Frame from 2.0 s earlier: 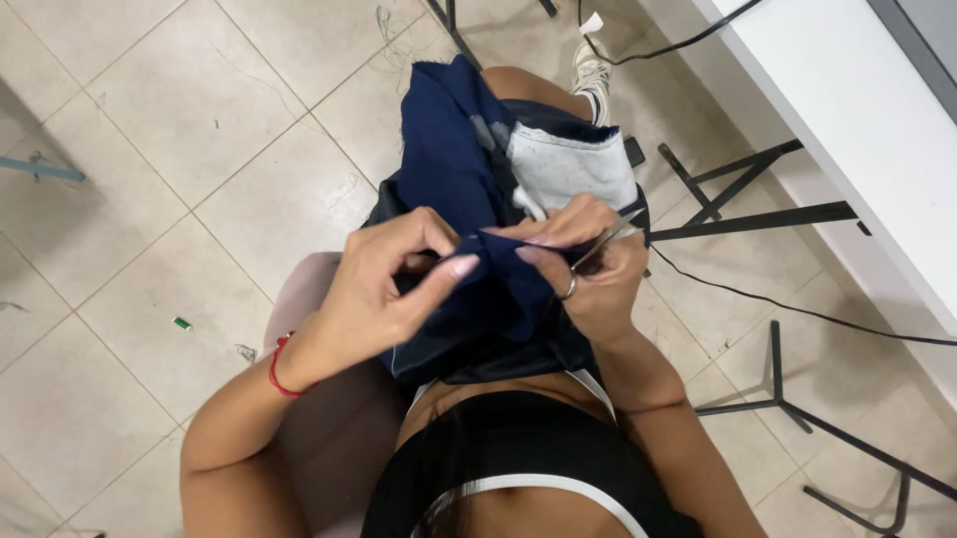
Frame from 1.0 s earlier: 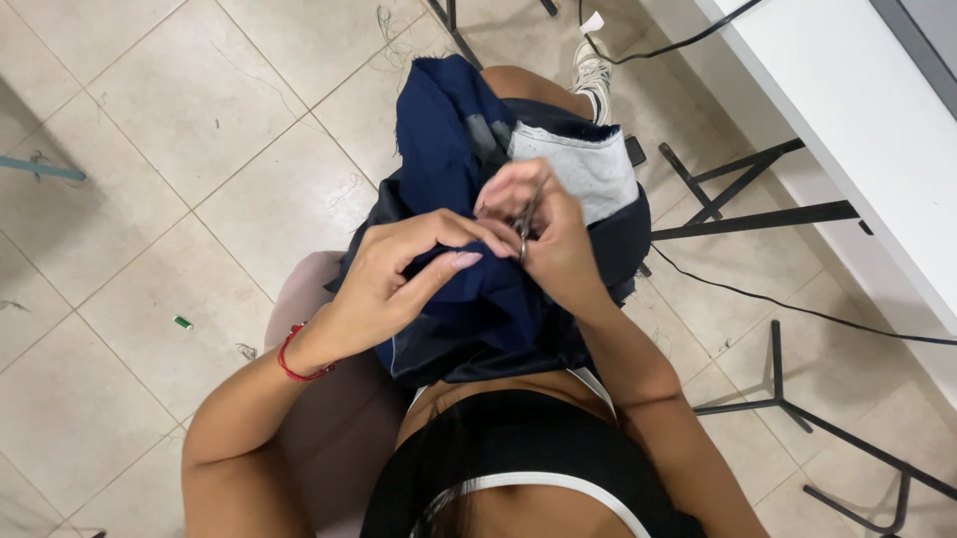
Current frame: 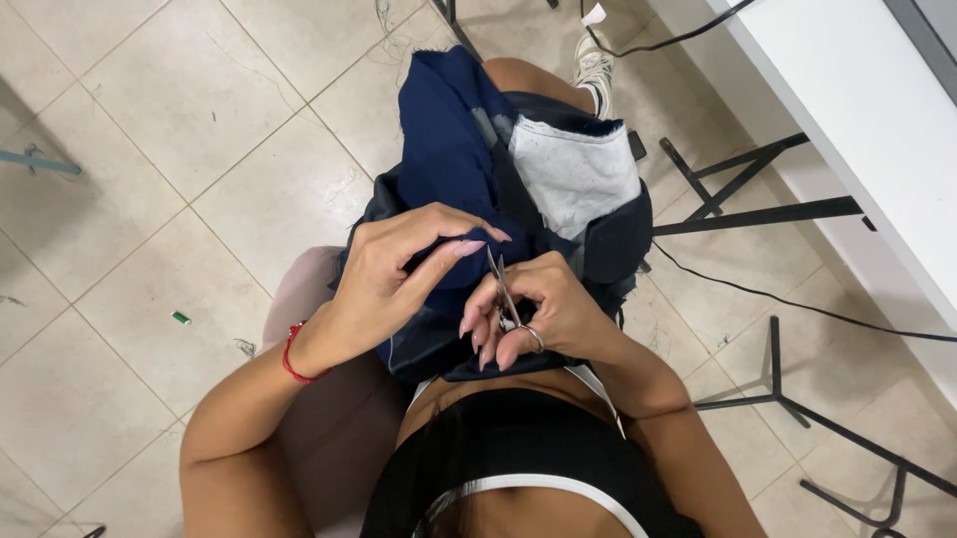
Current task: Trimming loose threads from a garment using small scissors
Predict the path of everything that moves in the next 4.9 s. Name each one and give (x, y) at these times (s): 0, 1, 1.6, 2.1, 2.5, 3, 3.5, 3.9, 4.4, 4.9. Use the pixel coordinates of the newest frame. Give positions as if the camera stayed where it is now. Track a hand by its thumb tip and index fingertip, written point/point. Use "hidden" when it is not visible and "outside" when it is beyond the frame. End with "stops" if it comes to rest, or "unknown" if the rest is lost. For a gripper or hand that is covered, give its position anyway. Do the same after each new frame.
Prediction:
navy blue garment with white pocket: (496, 209) (500, 210) (505, 207) (485, 200) (466, 208) (455, 214) stops
small metal scissors: (504, 293) (578, 234) (578, 225) (538, 278) (544, 256) (533, 237) (486, 273) (447, 302) stops
left hand: (475, 239)/(493, 244) (471, 230)/(477, 229) (444, 228)/(451, 246) (468, 291)/(448, 272) (433, 288)/(414, 293) (406, 282)/(412, 298) (397, 274)/(405, 269) (396, 269)/(402, 279) (397, 273)/(401, 288) (403, 278)/(407, 292)
right hand: (491, 371)/(468, 331) (531, 317)/(521, 203) (501, 215)/(529, 231) (459, 270)/(476, 258) (467, 258)/(468, 226) (453, 253)/(461, 228) (468, 244)/(507, 140) (424, 334)/(431, 294) (428, 329)/(444, 298) (441, 325)/(454, 301)

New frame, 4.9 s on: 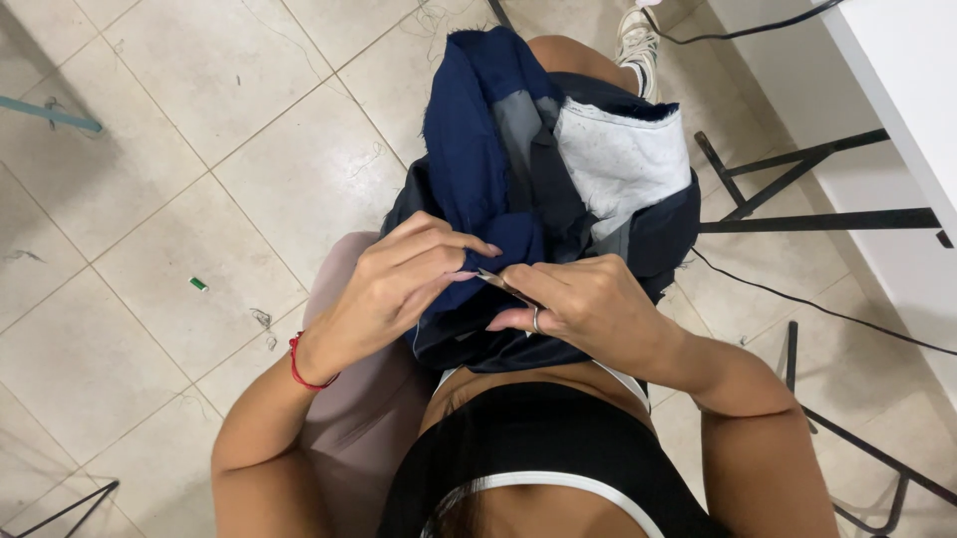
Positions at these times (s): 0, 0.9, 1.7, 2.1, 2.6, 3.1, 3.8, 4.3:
small metal scissors: (510, 290) (518, 301) (590, 254) (593, 229) (584, 258) (554, 199) (508, 301) (508, 278)
left hand: (470, 265)/(468, 279) (465, 264)/(467, 283) (473, 273)/(468, 279) (461, 265)/(458, 266) (473, 272)/(467, 270) (472, 262)/(476, 269) (473, 268)/(483, 263) (476, 263)/(485, 271)
right hand: (494, 314)/(509, 291) (495, 334)/(512, 304) (517, 291)/(545, 216) (523, 228)/(575, 236) (513, 270)/(552, 263) (499, 202)/(519, 160) (479, 359)/(509, 306) (486, 309)/(500, 292)

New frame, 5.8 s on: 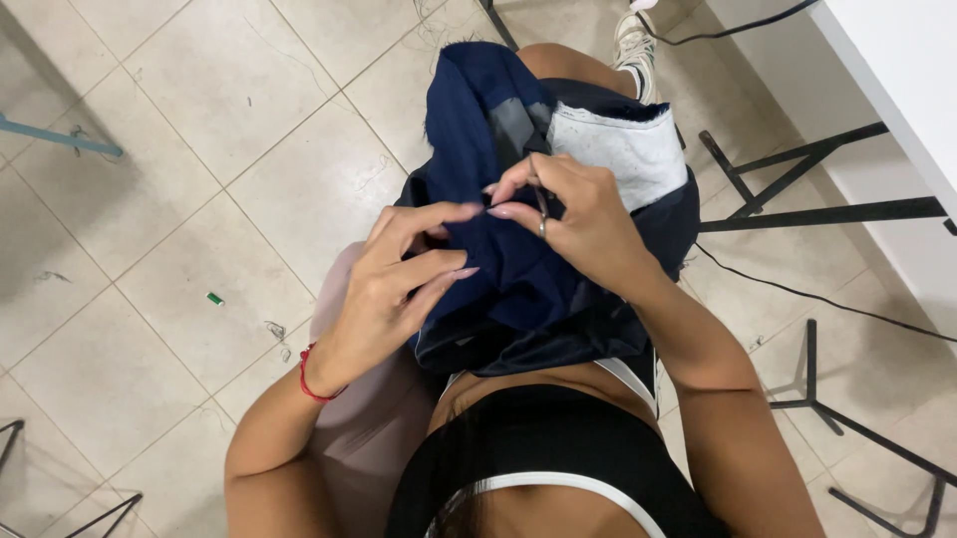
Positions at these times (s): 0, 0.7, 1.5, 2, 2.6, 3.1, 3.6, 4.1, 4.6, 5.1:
small metal scissors: (538, 194) (502, 307) (501, 279) (539, 247) (540, 268) (543, 201) (510, 292) (508, 289) (506, 278) (538, 236)
left hand: (468, 264)/(472, 265) (467, 262)/(474, 266) (471, 264)/(480, 266) (463, 266)/(473, 268) (487, 273)/(481, 268) (467, 250)/(476, 253) (468, 255)/(477, 258) (470, 257)/(479, 256) (466, 260)/(480, 262) (461, 256)/(473, 259)
right hand: (489, 212)/(498, 199) (474, 358)/(502, 315) (480, 311)/(506, 300) (489, 277)/(498, 250) (502, 269)/(511, 269) (491, 211)/(501, 192) (481, 337)/(503, 298) (478, 328)/(497, 290) (483, 307)/(494, 285) (492, 274)/(503, 242)

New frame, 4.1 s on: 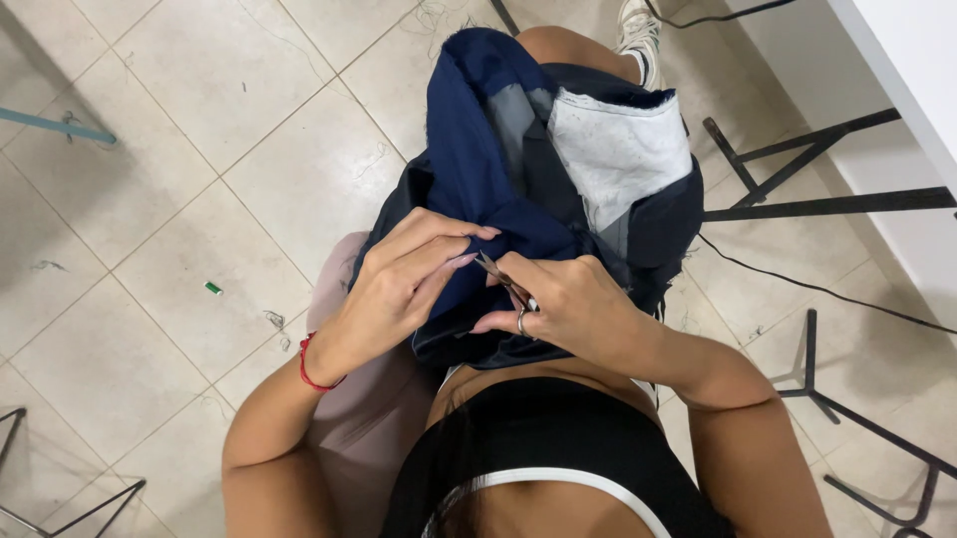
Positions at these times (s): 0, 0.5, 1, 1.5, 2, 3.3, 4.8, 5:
small metal scissors: (508, 284) (507, 272) (540, 230) (548, 240) (568, 218) (503, 279) (511, 271) (512, 284)
left hand: (470, 252)/(479, 251) (466, 255)/(481, 257) (461, 250)/(473, 253) (491, 283)/(477, 250) (457, 247)/(491, 237) (465, 242)/(488, 244) stops
right hand: (478, 324)/(498, 285) (483, 302)/(495, 280) (492, 270)/(504, 237) (507, 254)/(515, 245) (516, 224)/(522, 214) (473, 326)/(505, 303) (485, 319)/(507, 305) (485, 338)/(509, 318)

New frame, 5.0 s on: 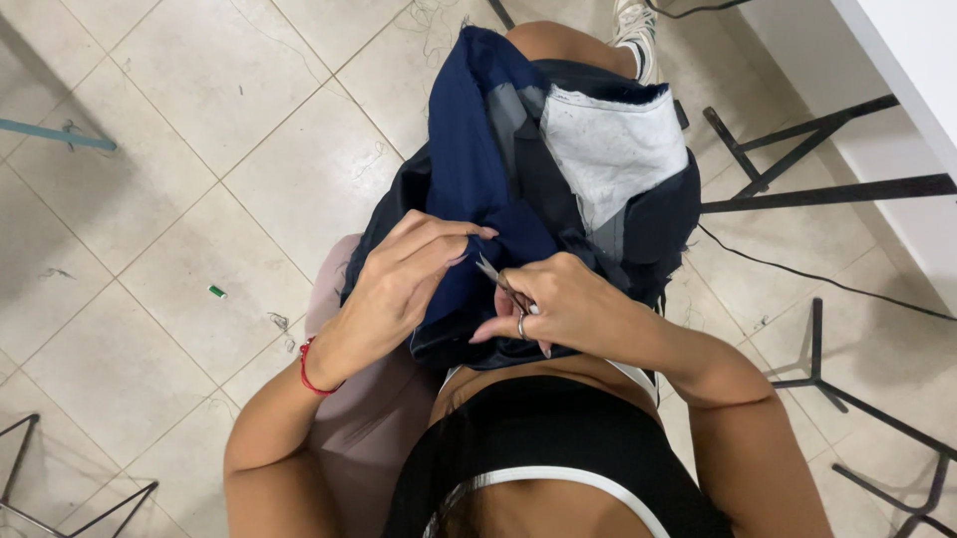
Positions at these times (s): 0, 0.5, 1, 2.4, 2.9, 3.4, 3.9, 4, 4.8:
navy blue garment with white pocket: (517, 197) (521, 198) (517, 202) (534, 195) (531, 193) (535, 188) (529, 194) stops
small metal scissors: (505, 285) (505, 267) (554, 218) (592, 244) (606, 225) (528, 288) (531, 273) (532, 271) (581, 239)
left hand: (455, 250)/(479, 250) (460, 255)/(481, 255) (448, 256)/(468, 264) (553, 131)/(539, 99) (523, 239)/(534, 236) (514, 232)/(529, 236) (506, 237)/(523, 240) (508, 238)/(525, 241) (501, 233)/(523, 229)
right hand: (480, 341)/(504, 320) (482, 313)/(504, 308) (498, 240)/(515, 231) (548, 247)/(551, 244) (556, 222)/(563, 216) (488, 321)/(515, 300) (486, 301)/(523, 292) (490, 298)/(526, 295) (515, 241)/(536, 216)

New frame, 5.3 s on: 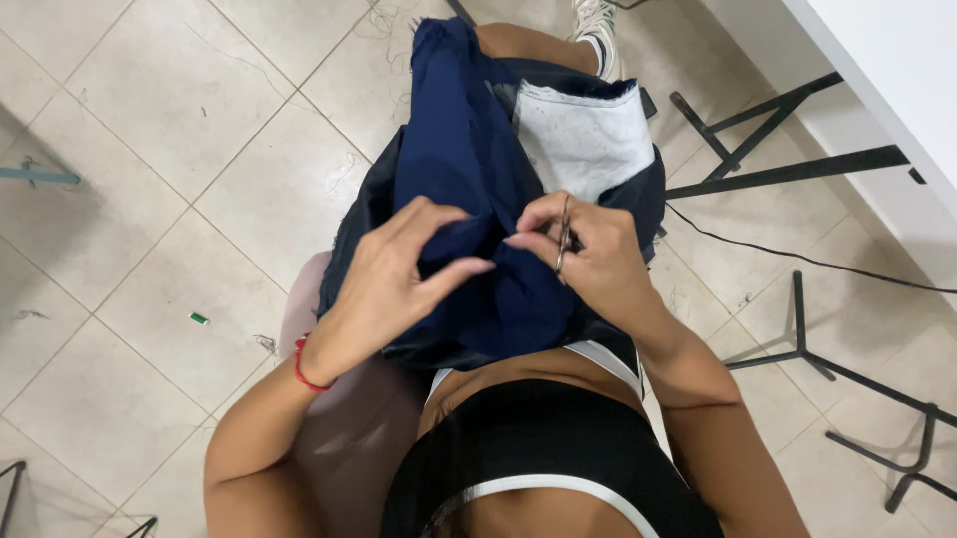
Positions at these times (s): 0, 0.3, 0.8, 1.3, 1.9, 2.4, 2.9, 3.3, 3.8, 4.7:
small metal scissors: (565, 232) (576, 216) (502, 278) (503, 262) (504, 255) (505, 257) (500, 273) (503, 262) (573, 262) (577, 206)
left hand: (486, 262)/(470, 218) (468, 229)/(489, 214) (468, 229)/(498, 219) (465, 234)/(495, 225) (466, 237)/(495, 227) (467, 241)/(498, 228) (464, 237)/(493, 223) (462, 242)/(492, 229) (456, 235)/(485, 221) (477, 218)/(483, 215)
right hand: (509, 234)/(520, 225) (523, 214)/(531, 208) (463, 287)/(481, 280) (466, 269)/(485, 265) (466, 265)/(487, 259) (466, 269)/(485, 267) (463, 289)/(478, 277) (463, 277)/(474, 271) (507, 254)/(519, 226) (524, 202)/(529, 195)

